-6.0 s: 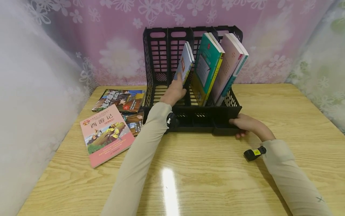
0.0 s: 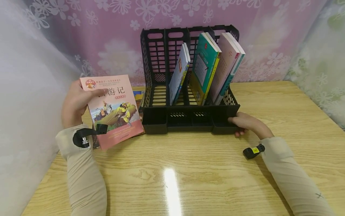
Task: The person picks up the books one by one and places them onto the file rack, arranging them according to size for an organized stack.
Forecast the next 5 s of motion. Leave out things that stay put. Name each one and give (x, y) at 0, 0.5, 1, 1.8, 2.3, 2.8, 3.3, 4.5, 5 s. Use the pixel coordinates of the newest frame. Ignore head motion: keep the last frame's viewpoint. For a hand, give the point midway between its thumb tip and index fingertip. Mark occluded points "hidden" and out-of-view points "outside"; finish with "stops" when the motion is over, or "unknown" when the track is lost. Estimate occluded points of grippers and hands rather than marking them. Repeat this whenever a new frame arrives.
pink Journey to the West book: (113, 111) (112, 97) (112, 84) (136, 67) (159, 59) (167, 59) (172, 65) (181, 71) (180, 71)
left hand: (109, 89) (108, 75) (109, 69) (133, 53) (156, 48) (165, 48) (177, 61) (182, 85) (181, 85)

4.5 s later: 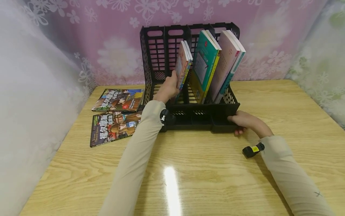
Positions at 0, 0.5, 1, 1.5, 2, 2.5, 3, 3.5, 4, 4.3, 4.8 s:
left hand: (182, 83) (181, 83) (183, 86) (184, 87) (183, 85) (175, 76) (146, 76) (123, 93) (110, 100) (112, 102) (113, 104)

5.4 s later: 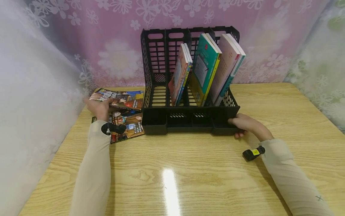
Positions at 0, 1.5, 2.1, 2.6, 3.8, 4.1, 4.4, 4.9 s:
dark comic book: (116, 100) (117, 85) (124, 75) (129, 74) (141, 58) (150, 60) (155, 64) (161, 69)
left hand: (103, 97) (114, 81) (124, 69) (128, 68) (142, 51) (153, 55) (160, 57) (164, 63)

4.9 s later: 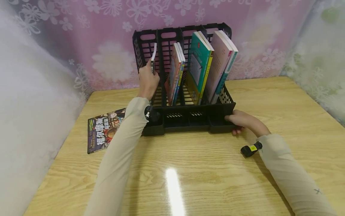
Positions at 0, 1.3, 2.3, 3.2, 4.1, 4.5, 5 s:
dark comic book: (112, 129) (112, 129) (112, 129) (116, 127) (115, 127) (115, 126) (115, 122)
left hand: (158, 64) (160, 81) (156, 85) (120, 115) (102, 124) (105, 125) (102, 116)

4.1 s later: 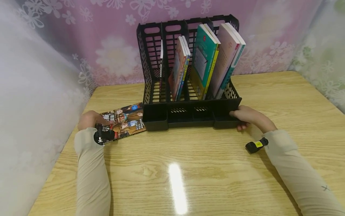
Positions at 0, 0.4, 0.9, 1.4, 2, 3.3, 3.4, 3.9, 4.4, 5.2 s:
dark comic book: (119, 123) (119, 122) (119, 118) (118, 106) (130, 93) (137, 86) (137, 85) (135, 82) (132, 76) (127, 55)
left hand: (106, 119) (109, 121) (106, 111) (104, 90) (125, 75) (144, 95) (144, 94) (140, 89) (137, 86) (133, 68)

